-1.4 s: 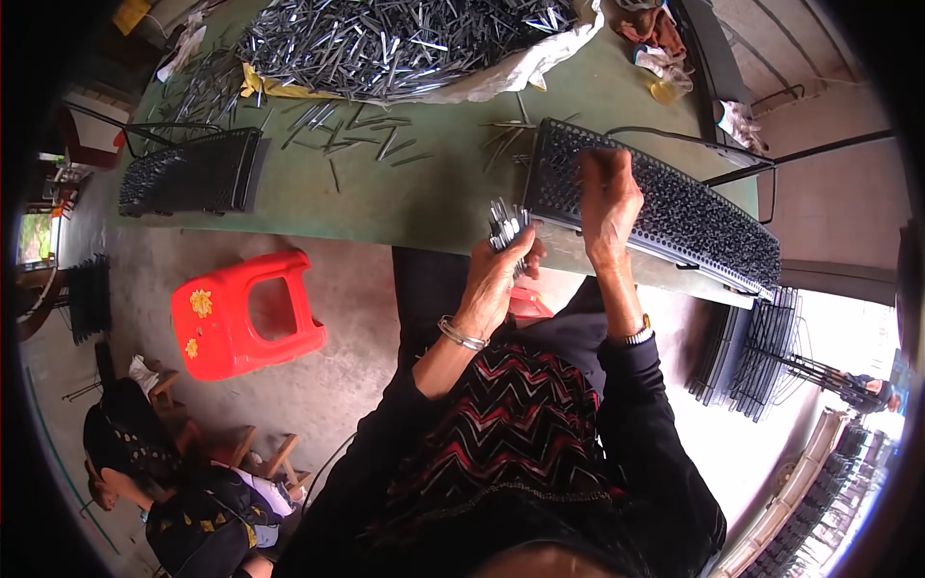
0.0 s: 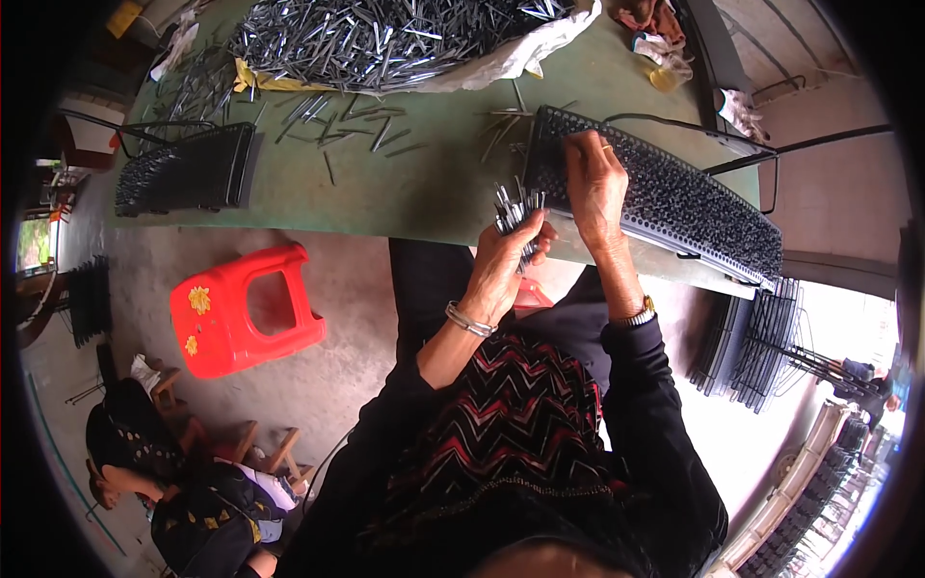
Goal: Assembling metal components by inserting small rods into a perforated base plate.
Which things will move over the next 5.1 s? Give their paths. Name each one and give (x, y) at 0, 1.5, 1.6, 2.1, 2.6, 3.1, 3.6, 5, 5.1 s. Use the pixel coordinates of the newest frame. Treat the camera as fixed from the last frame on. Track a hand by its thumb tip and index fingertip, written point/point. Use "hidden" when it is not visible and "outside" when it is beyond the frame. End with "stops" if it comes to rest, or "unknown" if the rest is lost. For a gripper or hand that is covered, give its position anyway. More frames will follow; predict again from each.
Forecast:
bundle of small metal rods: (517, 215) (527, 214) (524, 215) (529, 214) (533, 215) (532, 219) (534, 217) (541, 220) (541, 221)
left hand: (539, 213)/(544, 219) (548, 213)/(553, 216) (547, 215)/(553, 217) (552, 211)/(555, 211) (555, 215)/(557, 217) (558, 220)/(560, 218) (558, 217)/(561, 219) (565, 221)/(568, 226) (566, 219)/(569, 225)
right hand: (571, 148)/(571, 142) (568, 158)/(572, 152) (565, 177)/(573, 171) (610, 155)/(609, 152) (576, 154)/(579, 147) (572, 199)/(574, 195) (602, 155)/(598, 151) (600, 160)/(601, 154) (596, 163)/(598, 155)

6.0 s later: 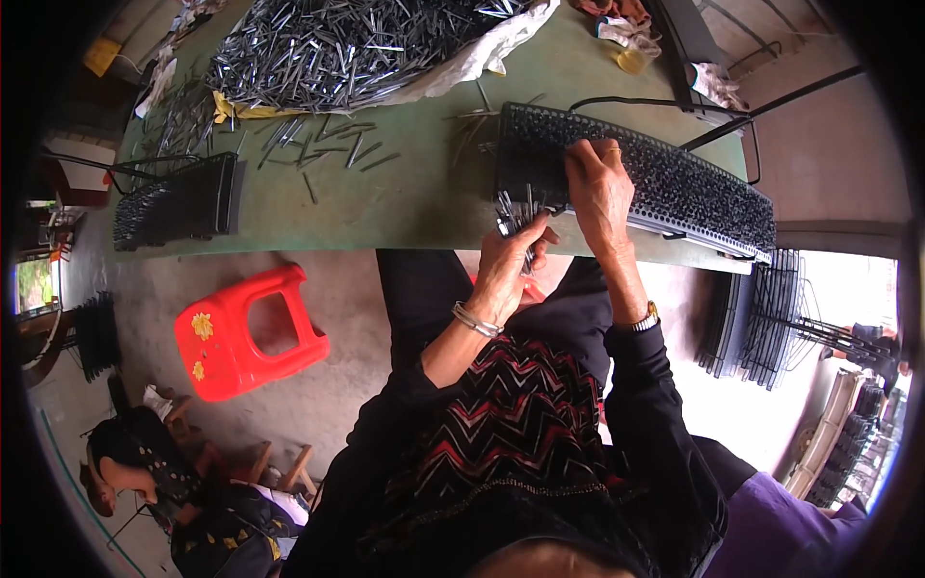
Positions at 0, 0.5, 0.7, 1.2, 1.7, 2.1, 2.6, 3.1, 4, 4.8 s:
bundle of small metal rods: (517, 217) (495, 224) (490, 219) (491, 218) (495, 222) stops
left hand: (544, 216)/(545, 222) (521, 211)/(527, 215) (511, 209)/(522, 208) (513, 213)/(518, 222) (519, 213)/(525, 217) (520, 214)/(524, 226) (525, 218)/(526, 225) (527, 214)/(533, 221) (529, 221)/(533, 221) (526, 212)/(533, 214)
right hand: (574, 157)/(577, 152) (564, 169)/(562, 164) (551, 141)/(550, 134) (528, 151)/(527, 141) (557, 169)/(556, 164) (553, 138)/(551, 134) (534, 159)/(535, 145) (566, 145)/(569, 142) (535, 155)/(536, 145) (567, 172)/(565, 169)

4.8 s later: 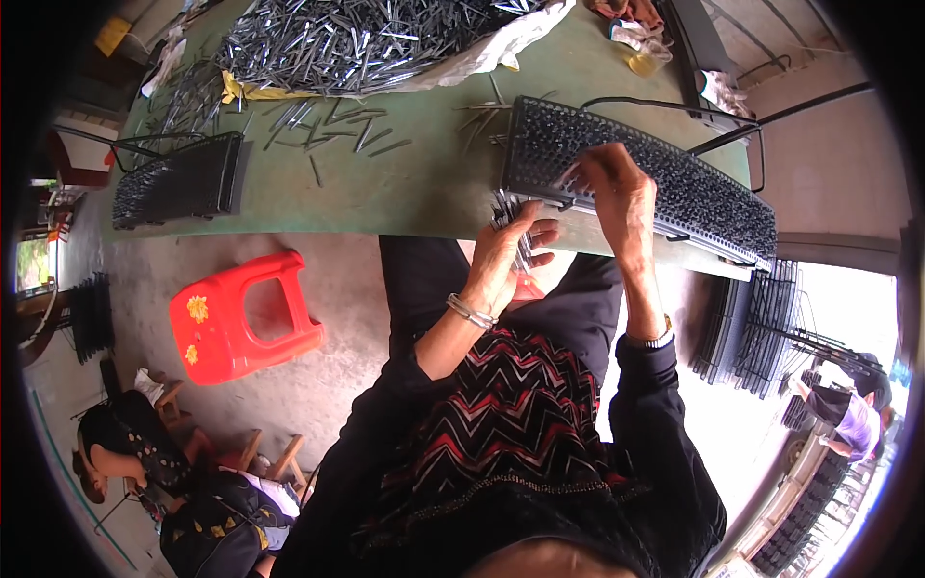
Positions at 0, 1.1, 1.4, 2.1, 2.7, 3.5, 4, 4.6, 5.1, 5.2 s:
bundle of small metal rods: (510, 215) (520, 216) (528, 213) (531, 210) (538, 210) stops
left hand: (537, 205)/(543, 208) (546, 212)/(550, 215) (552, 208)/(558, 212) (553, 209)/(555, 216) (555, 205)/(562, 209) (559, 212)/(563, 214) (562, 215)/(568, 219) (564, 211)/(567, 218) (563, 214)/(567, 226) (564, 217)/(568, 218)
right hand: (579, 169)/(577, 166) (565, 188)/(562, 178) (601, 161)/(599, 155) (578, 152)/(577, 141) (612, 149)/(612, 144) (589, 157)/(590, 149) (576, 196)/(573, 187) (617, 152)/(618, 147) (600, 152)/(603, 148) (597, 153)/(600, 148)

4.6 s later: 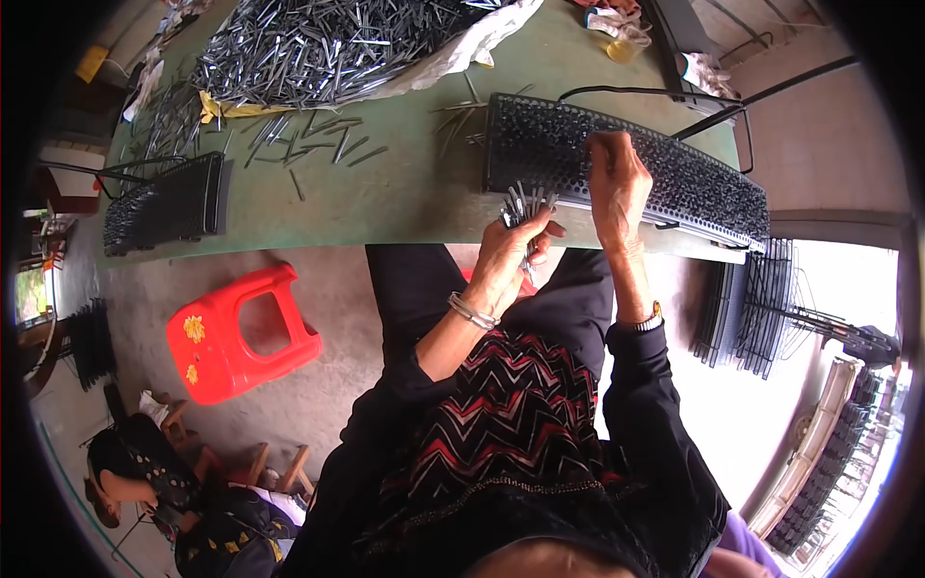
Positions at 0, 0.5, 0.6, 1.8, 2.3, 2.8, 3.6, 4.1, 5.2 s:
left hand: (546, 207)/(551, 214) (545, 211)/(551, 222) (547, 214)/(551, 214) (540, 198)/(550, 200) (534, 202)/(543, 207) (540, 204)/(548, 210) (551, 217)/(557, 232) (543, 207)/(553, 209) (538, 208)/(554, 217)
right hand: (597, 142)/(597, 137) (580, 144)/(582, 139) (577, 145)/(579, 139) (601, 157)/(604, 157) (604, 159)/(608, 159) (583, 157)/(583, 152) (572, 204)/(568, 201) (596, 155)/(597, 154) (570, 156)/(570, 150)

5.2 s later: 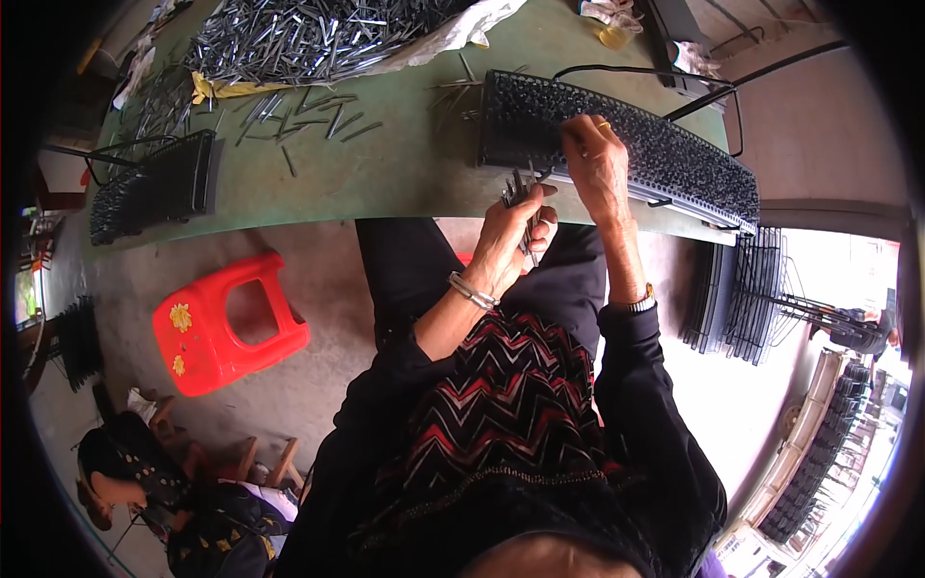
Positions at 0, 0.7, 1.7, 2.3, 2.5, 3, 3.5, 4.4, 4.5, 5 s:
left hand: (537, 182)/(552, 193) (559, 201)/(569, 215) (542, 187)/(551, 197) (547, 192)/(554, 213) (550, 199)/(557, 211) (550, 200)/(556, 212) (548, 200)/(553, 207) (547, 197)/(558, 215) (546, 201)/(552, 208) (537, 193)/(549, 208)
right hand: (568, 133)/(568, 128) (576, 172)/(574, 174) (580, 137)/(582, 135) (576, 141)/(581, 141) (575, 142)/(579, 140) (579, 155)/(581, 147) (597, 174)/(596, 171) (583, 155)/(584, 149) (582, 156)/(583, 150) (559, 195)/(557, 192)

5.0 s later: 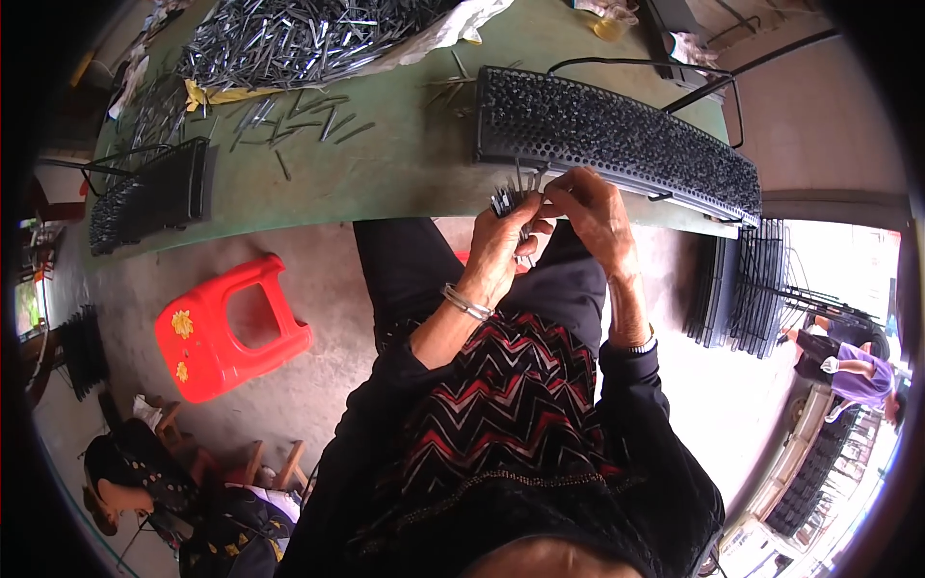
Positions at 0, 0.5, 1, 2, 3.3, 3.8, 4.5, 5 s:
bundle of small metal rods: (512, 201) (503, 196) (504, 195) (502, 196) (476, 198) (476, 198) (483, 195) (488, 193)
left hand: (535, 190)/(547, 205) (526, 188)/(532, 192) (528, 185)/(533, 193) (531, 191)/(535, 193) (496, 181)/(513, 196) (492, 177)/(514, 188) (509, 187)/(525, 200) (511, 182)/(527, 189)
right hand: (557, 192)/(555, 188) (583, 122)/(584, 118) (569, 126)/(570, 123) (551, 141)/(552, 131) (507, 113)/(505, 104) (506, 121)/(504, 108) (546, 118)/(547, 115) (519, 121)/(520, 116)

